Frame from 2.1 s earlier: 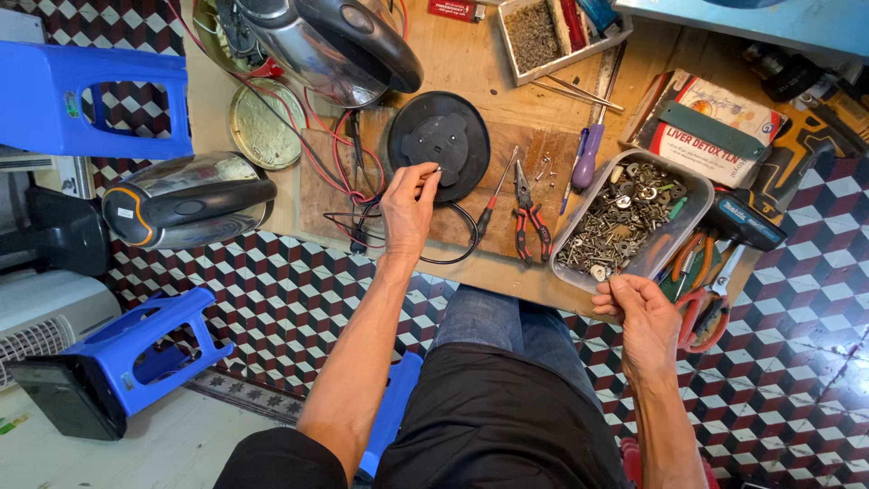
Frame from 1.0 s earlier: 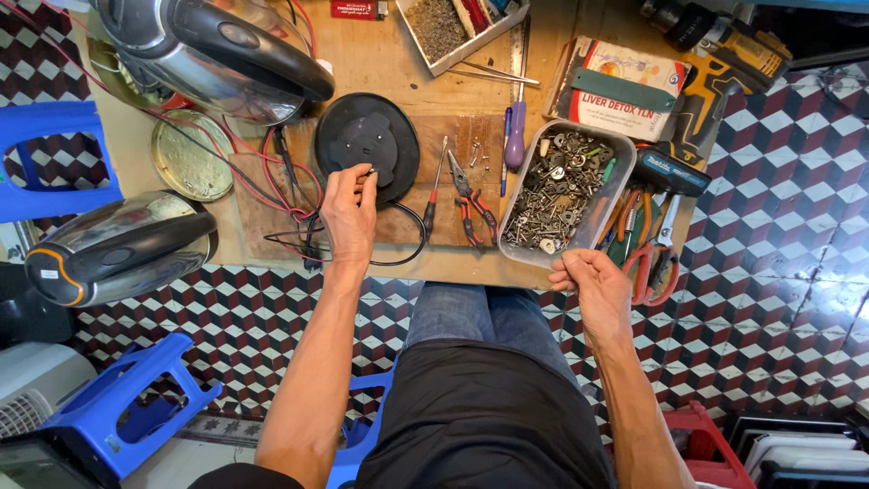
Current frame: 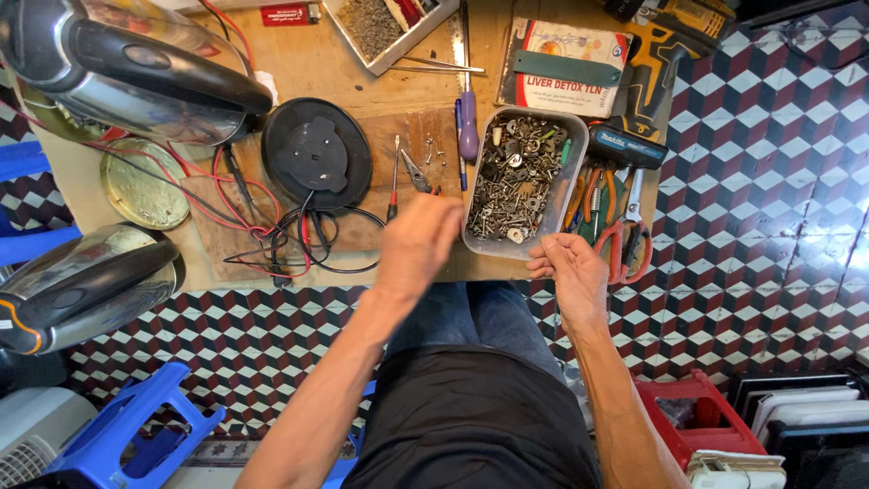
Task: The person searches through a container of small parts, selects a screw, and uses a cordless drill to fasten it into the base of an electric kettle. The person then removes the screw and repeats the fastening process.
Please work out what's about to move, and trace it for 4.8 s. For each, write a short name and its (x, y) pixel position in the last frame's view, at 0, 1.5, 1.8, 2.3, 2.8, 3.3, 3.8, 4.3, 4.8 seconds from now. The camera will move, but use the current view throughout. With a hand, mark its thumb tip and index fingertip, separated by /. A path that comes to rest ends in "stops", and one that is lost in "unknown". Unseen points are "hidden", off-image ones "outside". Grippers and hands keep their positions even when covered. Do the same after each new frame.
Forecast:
left hand: (453, 212)/(452, 203) (525, 224)/(538, 195) (513, 226)/(521, 199) (526, 230)/(536, 207) (524, 227)/(537, 196) (522, 223)/(537, 190) (515, 232)/(523, 211) (547, 200)/(546, 192) (548, 197)/(543, 186)

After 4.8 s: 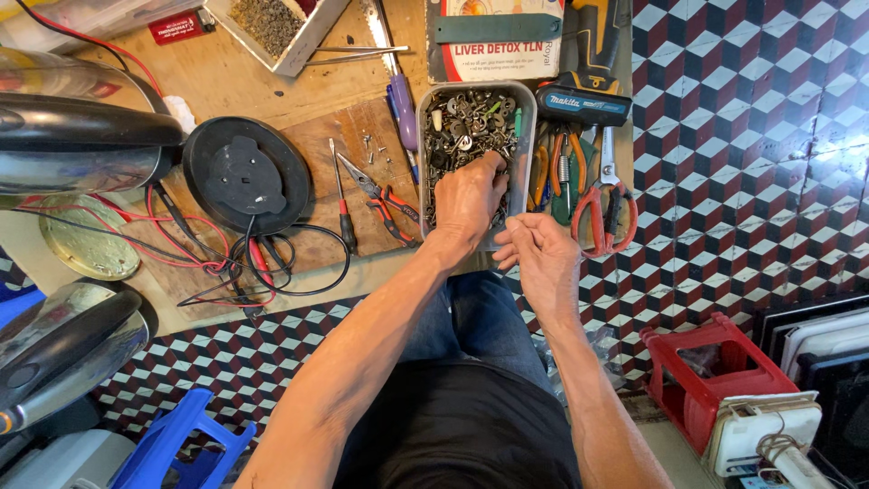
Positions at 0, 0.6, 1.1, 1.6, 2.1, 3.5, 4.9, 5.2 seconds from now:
left hand: (504, 177)/(497, 166) (501, 178)/(494, 170) (498, 179)/(492, 173) (492, 179)/(489, 176) (448, 174)/(465, 161) (474, 213)/(484, 179) (507, 174)/(501, 159) (507, 171)/(503, 168)

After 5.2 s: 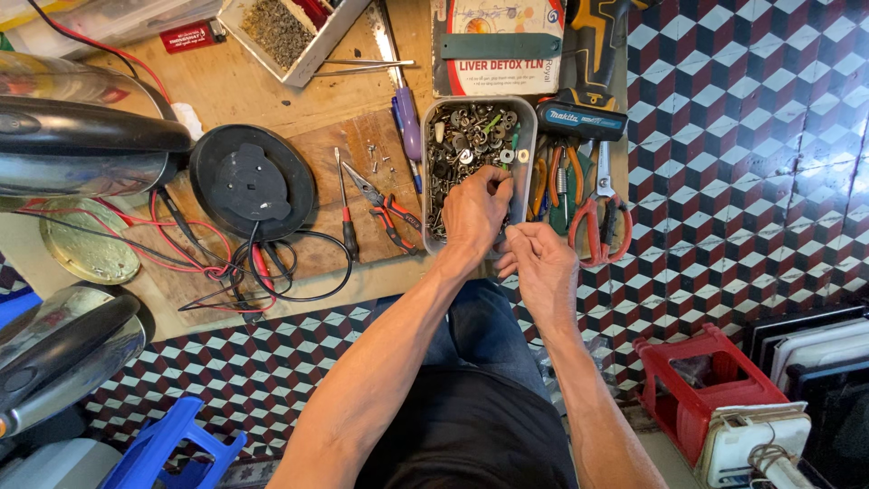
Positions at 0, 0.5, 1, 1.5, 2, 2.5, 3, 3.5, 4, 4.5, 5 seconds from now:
short silver screw: hidden hidden hidden hidden (458, 201) (368, 164) stops
left hand: (509, 182)/(505, 178) (505, 194)/(497, 180) (507, 186)/(503, 180) (512, 201)/(507, 208) (446, 213)/(451, 202) (357, 167)/(363, 169) (440, 231)/(439, 217) (480, 223)/(479, 206) (477, 243)/(473, 211) (479, 220)/(475, 186) (477, 223)/(468, 176)

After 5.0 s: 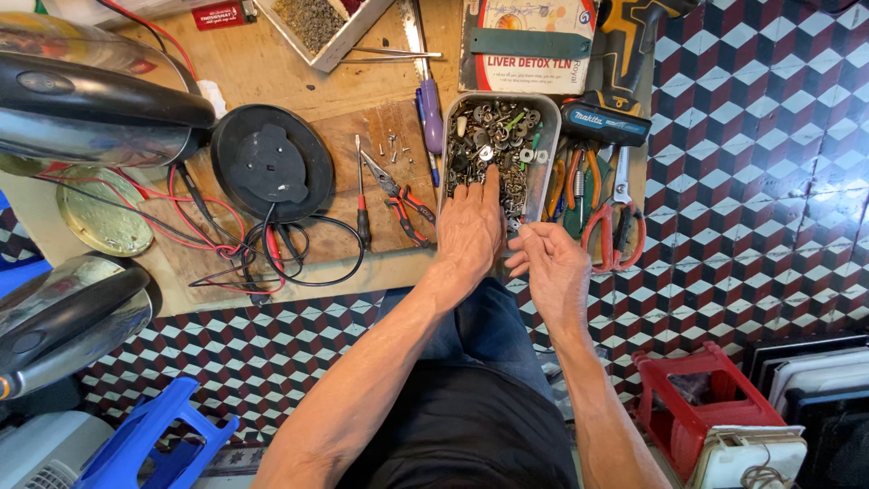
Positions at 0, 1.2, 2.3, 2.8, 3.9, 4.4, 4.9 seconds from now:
small metal screw: hidden hidden hidden hidden (478, 165) (464, 169) (454, 176)
left hand: (494, 215)/(488, 167) (495, 211)/(496, 194) (496, 208)/(493, 171) (494, 189)/(500, 167) (479, 190)/(463, 158) (452, 183)/(456, 162) (441, 189)/(456, 165)
right hand: (524, 232)/(518, 230) (521, 210)/(518, 207) (522, 208)/(518, 207) (522, 210)/(517, 208) (519, 212)/(515, 210) (505, 216)/(504, 208) (502, 214)/(499, 209)

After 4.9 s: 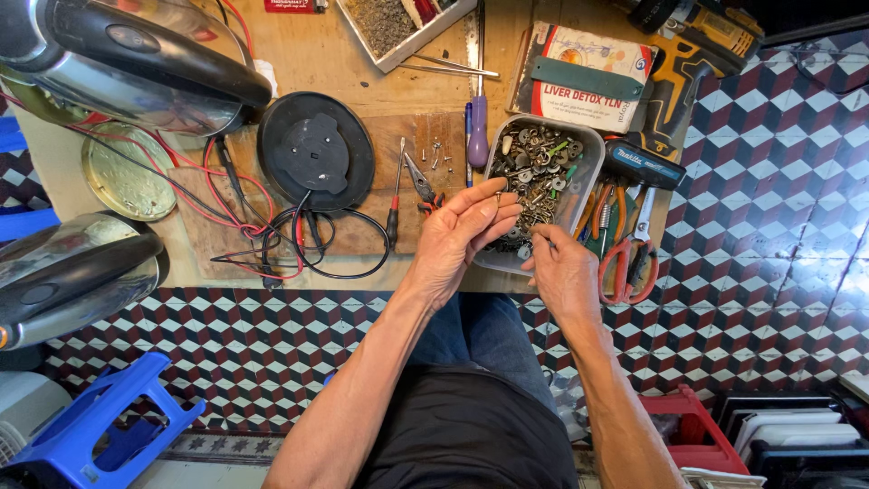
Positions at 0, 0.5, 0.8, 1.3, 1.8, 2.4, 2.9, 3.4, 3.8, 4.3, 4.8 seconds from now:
left hand: (489, 203)/(502, 182) (479, 201)/(485, 186) (474, 199)/(476, 194) (477, 197)/(480, 197) (480, 195)/(481, 197) (480, 192)/(481, 194) (479, 188)/(482, 193) stops
right hand: (535, 236)/(529, 230) (538, 215)/(538, 193) (534, 209)/(530, 187) (519, 218)/(521, 185) (510, 232)/(513, 202) (535, 185)/(534, 170) (523, 191)/(529, 184) (518, 196)/(519, 192) (531, 189)/(533, 172) (527, 191)/(532, 180) (521, 194)/(530, 185)

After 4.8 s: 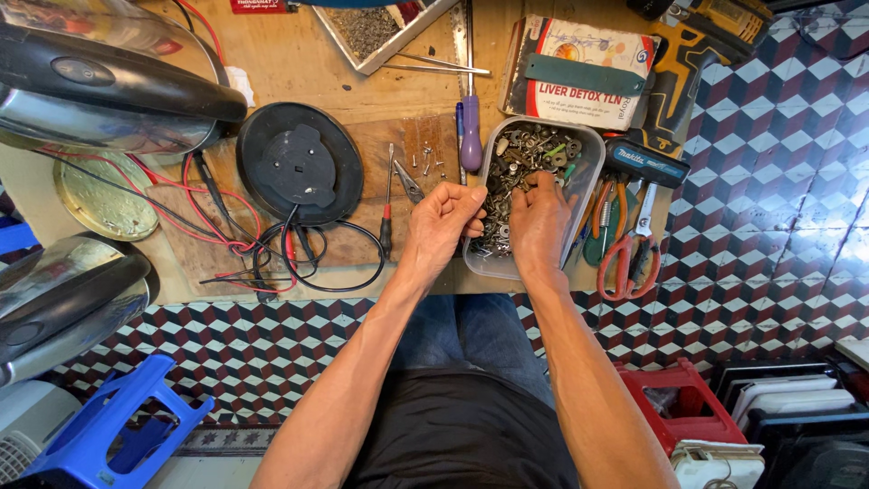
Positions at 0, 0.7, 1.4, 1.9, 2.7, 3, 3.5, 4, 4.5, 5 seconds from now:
right hand: (517, 194)/(526, 184) (516, 189)/(522, 183) (524, 213)/(524, 213) (525, 230)/(524, 225) (528, 215)/(528, 197) (523, 210)/(525, 190) (514, 200)/(516, 194) (512, 203)/(513, 200) (515, 222)/(517, 214) (513, 239)/(511, 207)

